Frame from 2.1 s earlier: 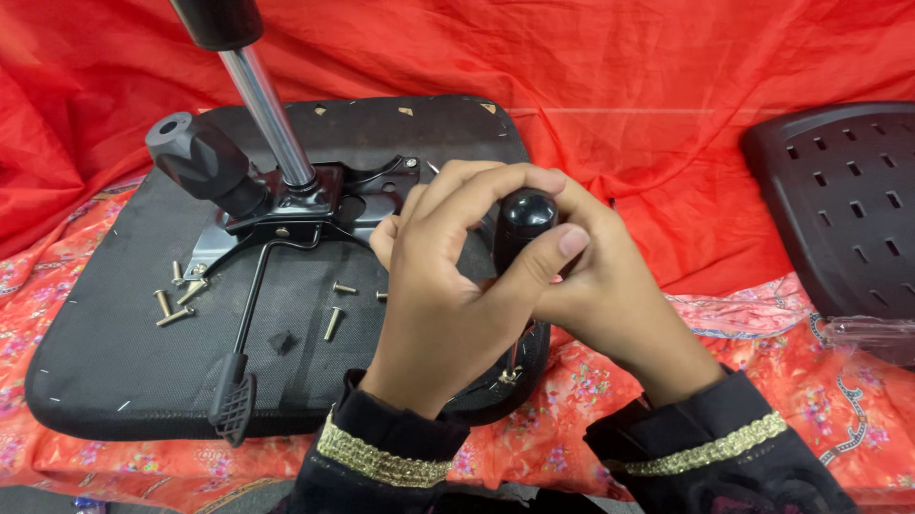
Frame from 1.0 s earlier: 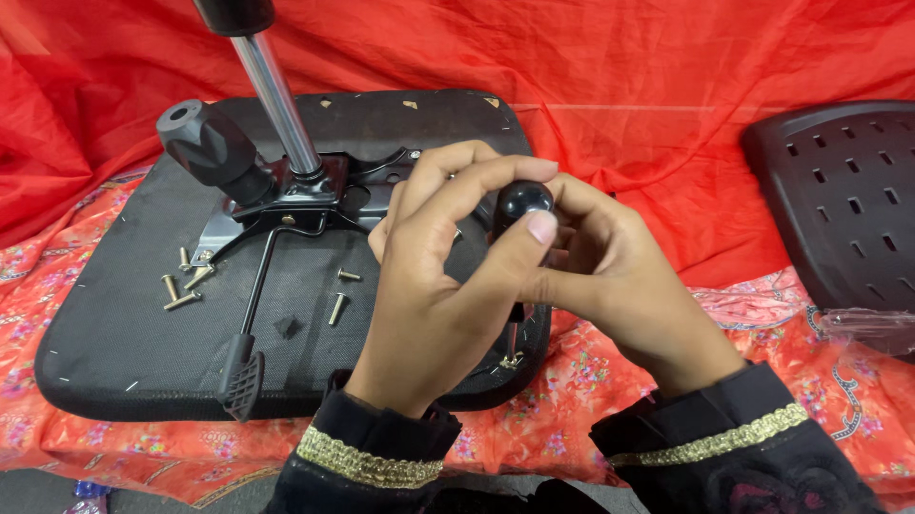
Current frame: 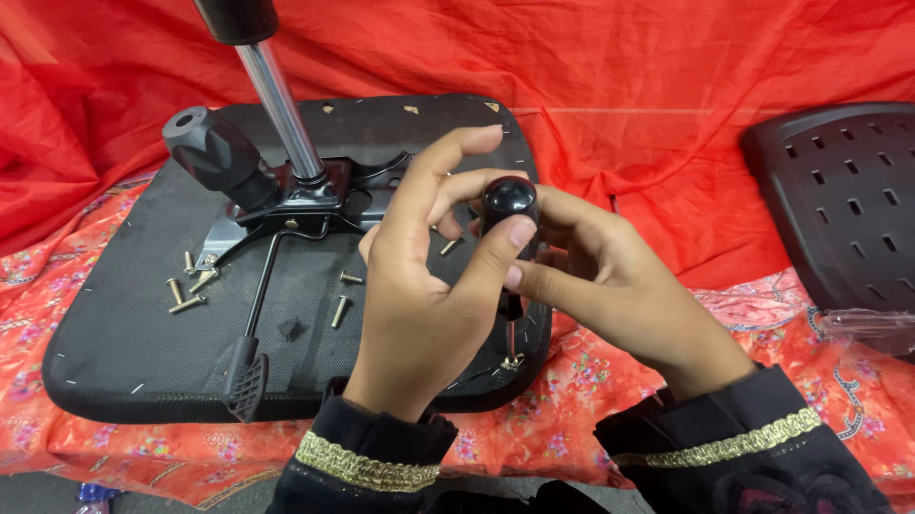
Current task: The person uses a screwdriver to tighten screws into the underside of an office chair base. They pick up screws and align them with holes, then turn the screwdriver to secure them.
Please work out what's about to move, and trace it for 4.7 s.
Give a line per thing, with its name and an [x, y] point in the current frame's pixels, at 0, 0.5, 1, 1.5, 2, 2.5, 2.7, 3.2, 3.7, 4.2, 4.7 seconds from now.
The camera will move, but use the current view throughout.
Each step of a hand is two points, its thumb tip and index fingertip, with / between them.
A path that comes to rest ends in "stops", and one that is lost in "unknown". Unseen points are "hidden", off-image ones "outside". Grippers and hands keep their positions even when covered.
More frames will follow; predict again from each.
large black-handled screwdriver: [510, 250] [515, 252] [525, 251] [523, 250] [524, 250] [546, 240] [544, 240] [529, 249] [558, 255] [561, 241] [554, 230]
silver screw: [340, 311] [340, 311] [340, 311] [340, 311] [340, 311] [340, 311] [340, 311] [340, 311] [340, 311] [345, 327] [350, 342]
left hand: [522, 223]/[493, 145] [544, 249]/[518, 162] [556, 257]/[523, 183] [563, 248]/[521, 190] [474, 228]/[482, 189] [506, 371]/[497, 360] [506, 370]/[499, 361] [507, 370]/[498, 364] [491, 362]/[487, 357] [351, 310]/[350, 300] [397, 351]/[392, 325]
right hand: [516, 277]/[491, 208] [522, 292]/[491, 222] [501, 296]/[488, 228] [496, 282]/[490, 213] [504, 281]/[535, 135] [548, 228]/[549, 139] [525, 243]/[560, 135] [515, 237]/[516, 154] [500, 243]/[567, 174] [554, 164]/[584, 164] [562, 200]/[593, 160]

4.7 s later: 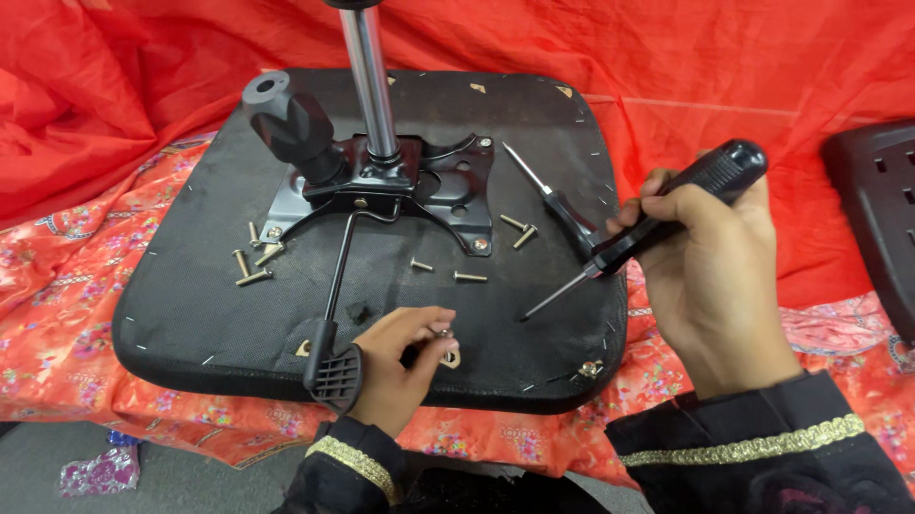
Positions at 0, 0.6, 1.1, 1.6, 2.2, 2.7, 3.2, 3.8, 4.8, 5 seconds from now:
large black-handled screwdriver: [643, 231] [576, 232] [535, 238] [523, 241] [508, 239] [501, 237] [499, 239] [476, 237] [457, 235] [444, 231]
silver screw: [443, 333] [425, 345] [429, 350] [433, 346] [435, 346] [433, 343] [434, 342] [438, 345] [420, 323] [413, 317]
left hand: [452, 340]/[450, 313] [446, 353]/[445, 334] [449, 358]/[443, 347] [449, 358]/[443, 348] [449, 356]/[441, 342] [447, 355]/[441, 343] [447, 355]/[441, 343] [456, 360]/[445, 343] [448, 365]/[449, 335] [444, 364]/[452, 329]
right hand: [658, 201]/[699, 161] [604, 175]/[610, 145] [557, 190]/[565, 148] [532, 205]/[553, 137] [526, 209]/[542, 137] [516, 210]/[533, 137] [520, 212]/[529, 136] [483, 219]/[479, 139] [413, 248]/[421, 133] [455, 232]/[421, 139]

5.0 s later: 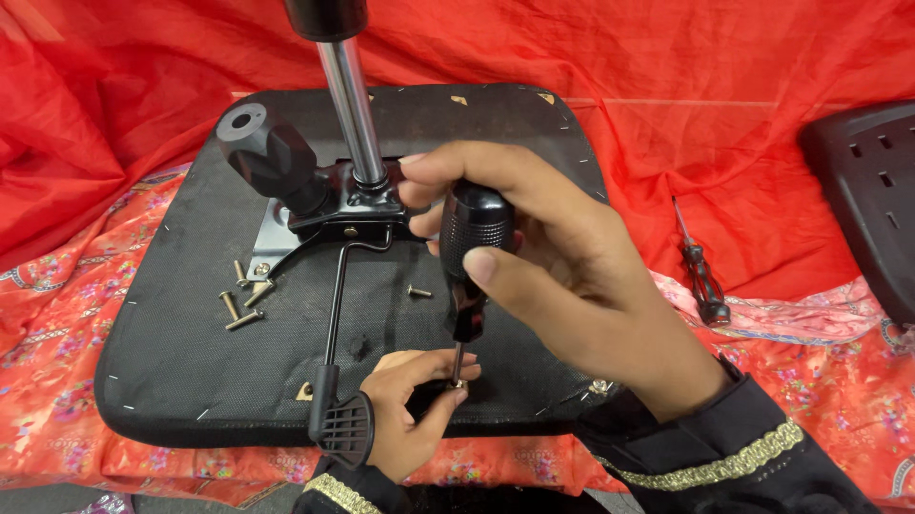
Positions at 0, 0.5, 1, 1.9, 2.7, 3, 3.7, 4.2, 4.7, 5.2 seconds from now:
large black-handled screwdriver: [472, 276] [456, 288] [456, 281] [470, 291] [462, 269] [463, 279] [468, 277] [478, 280] stops
left hand: [463, 394]/[469, 357] [461, 389]/[461, 365] [466, 387]/[459, 363] [469, 384]/[433, 284] [450, 286]/[457, 223] [477, 310]/[474, 234] [425, 258]/[465, 226] [447, 275]/[465, 223] [437, 262]/[478, 232] [435, 264]/[482, 245]
right hand: [482, 275]/[442, 180] [462, 299]/[421, 204] [438, 296]/[418, 192] [417, 300]/[417, 216] [506, 218]/[450, 162] [435, 274]/[464, 174] [488, 248]/[458, 160] [479, 261]/[463, 188] [507, 251]/[466, 202] [508, 247]/[462, 182]

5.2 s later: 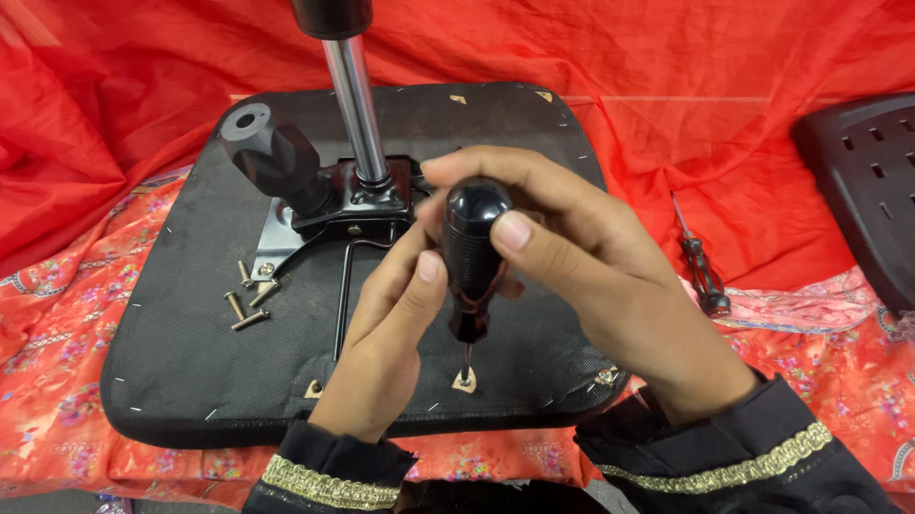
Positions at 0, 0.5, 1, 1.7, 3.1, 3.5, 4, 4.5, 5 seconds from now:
large black-handled screwdriver: [473, 271] [474, 282] [475, 288] [490, 283] [471, 288] [477, 284] [475, 286] [461, 283] [450, 287]
left hand: [434, 257]/[479, 239] [427, 259]/[471, 218] [426, 261]/[483, 236] [493, 315]/[494, 232] [429, 263]/[496, 241] [456, 279]/[492, 236] [447, 269]/[497, 233] [414, 252]/[476, 234] [387, 254]/[469, 236]
right hand: [505, 238]/[458, 176] [486, 259]/[464, 217] [493, 253]/[470, 210] [487, 254]/[458, 211] [442, 282]/[453, 200] [429, 267]/[458, 201] [427, 274]/[451, 206] [429, 262]/[455, 197] [432, 271]/[450, 221]

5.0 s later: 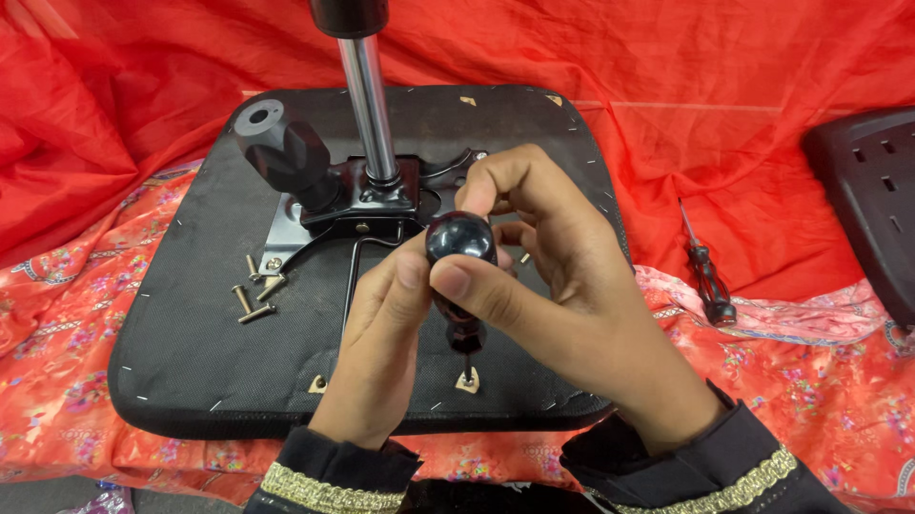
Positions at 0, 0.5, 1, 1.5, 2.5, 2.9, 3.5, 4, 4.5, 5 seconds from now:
large black-handled screwdriver: [462, 290] [470, 286] [468, 294] [472, 295] [464, 292] [468, 295] [473, 296] [461, 295] [471, 294] [483, 292]
left hand: [399, 255]/[481, 239] [427, 260]/[480, 227] [409, 264]/[469, 220] [418, 267]/[482, 253] [411, 248]/[483, 237] [410, 256]/[464, 226] [423, 267]/[467, 232] [398, 258]/[473, 240] [409, 256]/[484, 247] [433, 270]/[478, 231]
right hand: [446, 274]/[464, 224] [449, 258]/[462, 190] [444, 290]/[445, 226] [440, 298]/[437, 234] [478, 278]/[451, 212] [487, 275]/[460, 227] [441, 276]/[430, 228] [444, 273]/[432, 208] [451, 263]/[455, 205] [440, 279]/[449, 231]

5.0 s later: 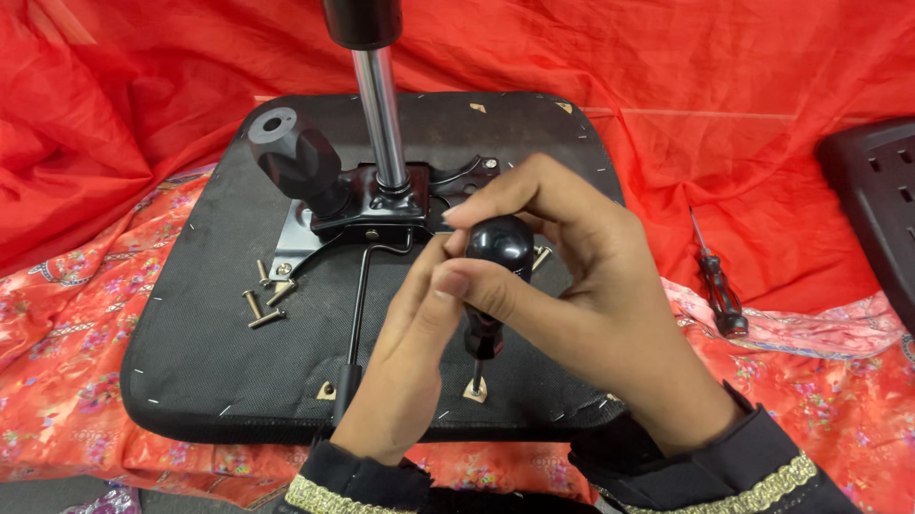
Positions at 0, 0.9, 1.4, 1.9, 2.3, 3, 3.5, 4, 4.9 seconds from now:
large black-handled screwdriver: [492, 294] [473, 295] [487, 298] [489, 296] [483, 298] [494, 293] [506, 296] [501, 293] [486, 298]
left hand: [442, 271]/[487, 232] [411, 263]/[489, 255] [432, 261]/[497, 250] [439, 256]/[503, 250] [432, 255]/[505, 260] [464, 279]/[509, 271] [460, 284]/[498, 260] [512, 329]/[499, 258] [502, 324]/[492, 244]
right hand: [450, 280]/[460, 233] [455, 284]/[451, 216] [499, 265]/[468, 239] [482, 282]/[462, 235] [487, 296]/[456, 240] [453, 285]/[475, 220] [460, 289]/[507, 224] [462, 280]/[496, 220] [498, 292]/[464, 264]

